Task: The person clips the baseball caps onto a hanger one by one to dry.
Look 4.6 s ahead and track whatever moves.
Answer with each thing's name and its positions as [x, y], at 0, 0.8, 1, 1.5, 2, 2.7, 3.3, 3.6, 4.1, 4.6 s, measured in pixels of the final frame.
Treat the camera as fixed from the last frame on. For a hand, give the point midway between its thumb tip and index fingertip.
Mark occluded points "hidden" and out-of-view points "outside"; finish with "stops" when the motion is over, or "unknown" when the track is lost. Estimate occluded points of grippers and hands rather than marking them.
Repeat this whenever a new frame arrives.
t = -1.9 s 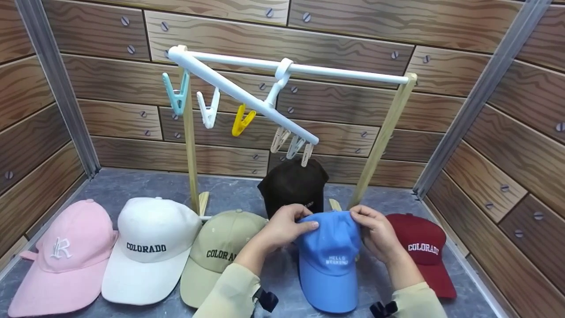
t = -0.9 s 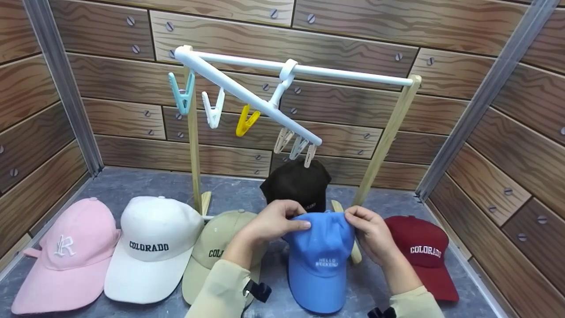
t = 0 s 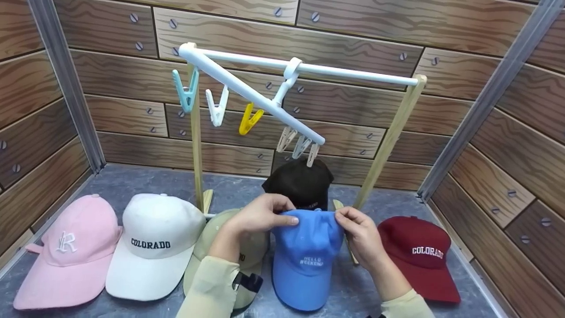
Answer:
blue baseball cap: [305, 257] [298, 246] [294, 242] [288, 236] [286, 234] [286, 231] stops
left hand: [305, 223] [297, 209] [295, 205] [292, 196] [294, 192] stops
right hand: [340, 220] [332, 207] [330, 203] [318, 195] [312, 191] [311, 183] [307, 158] [304, 153] [297, 149] [298, 144]

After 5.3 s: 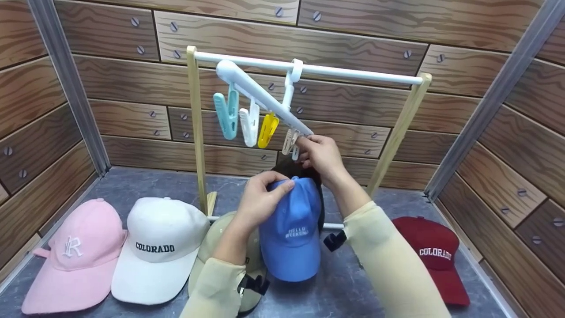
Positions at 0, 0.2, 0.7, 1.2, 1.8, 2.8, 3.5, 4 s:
blue baseball cap: [292, 228] [291, 224] [292, 219] [291, 216] [291, 214] [293, 211] stops
white hanger with colored clips: [269, 103] [276, 102] [284, 102] [290, 101] [298, 102] [305, 101] [295, 100] [288, 101]
left hand: [301, 186] [299, 181] [301, 176] [300, 172] [299, 170] [299, 166] [298, 164] [289, 168]
right hand: [305, 149] [305, 150] [306, 151] [306, 150] [308, 149] [310, 150] [308, 153] [307, 162]

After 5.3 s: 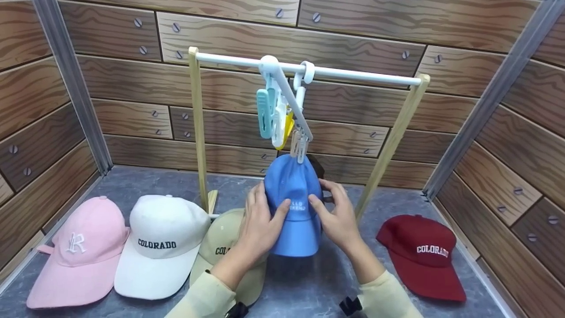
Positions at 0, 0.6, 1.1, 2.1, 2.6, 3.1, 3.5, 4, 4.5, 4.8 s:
left hand: [284, 192] [288, 200] [292, 204] [316, 217] [342, 228] [364, 241] [372, 244] [386, 252] [392, 258] [399, 262]
right hand: [321, 191] [325, 200] [331, 206] [362, 214] [380, 213] [396, 211] [410, 214] [421, 218] [431, 220] [434, 220]

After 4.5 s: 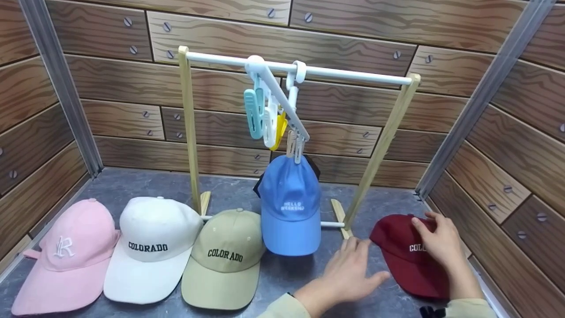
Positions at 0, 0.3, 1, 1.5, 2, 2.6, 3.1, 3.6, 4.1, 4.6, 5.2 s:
dark red Colorado cap: [413, 254] [413, 254] [408, 251] [405, 252] [398, 254] [396, 258] [393, 260] [390, 263] [390, 265] [384, 265] [380, 267]
left hand: [385, 257] [392, 261] [390, 263] [384, 260] [380, 259] [379, 259] [379, 258] [377, 258] [376, 254] [376, 244] [378, 240]
right hand: [424, 219] [427, 219] [430, 221] [425, 222] [415, 225] [412, 224] [412, 224] [408, 228] [406, 228] [406, 225] [399, 227]

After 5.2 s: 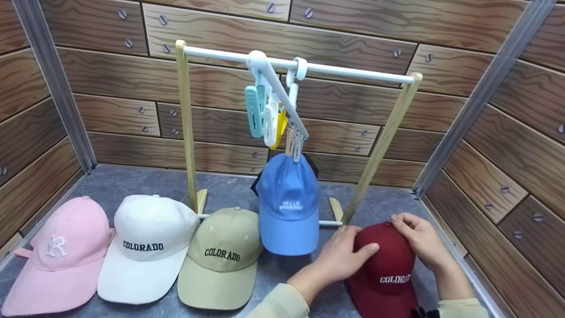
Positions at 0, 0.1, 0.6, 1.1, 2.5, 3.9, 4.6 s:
dark red Colorado cap: [384, 270] [384, 270] [378, 271] [370, 269] [343, 265] [313, 246] [301, 237]
left hand: [376, 240] [377, 240] [377, 243] [374, 239] [351, 228] [313, 201] [300, 191]
right hand: [397, 226] [396, 226] [392, 226] [389, 224] [372, 226] [348, 201] [335, 194]

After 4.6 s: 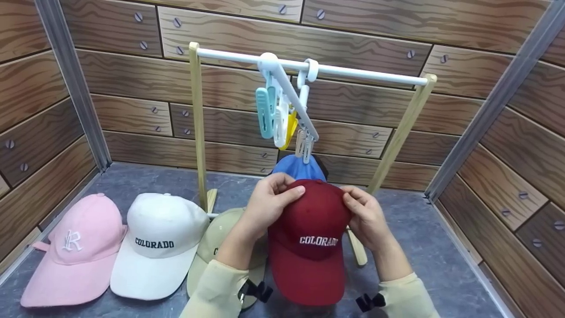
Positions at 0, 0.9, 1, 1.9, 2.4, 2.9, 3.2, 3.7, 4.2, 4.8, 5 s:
dark red Colorado cap: [310, 239] [299, 230] [298, 229] [294, 218] [292, 215] stops
white hanger with colored clips: [291, 99] [291, 99] [291, 99] [291, 99] [297, 101] [305, 102] [312, 104] [314, 103] [317, 103] stops
left hand: [309, 193] [296, 186] [295, 185] [287, 178] stops
right hand: [345, 197] [332, 189] [331, 188] [316, 174] [307, 161] [305, 153] [305, 152] [302, 149] [299, 141] [297, 137] [297, 137]

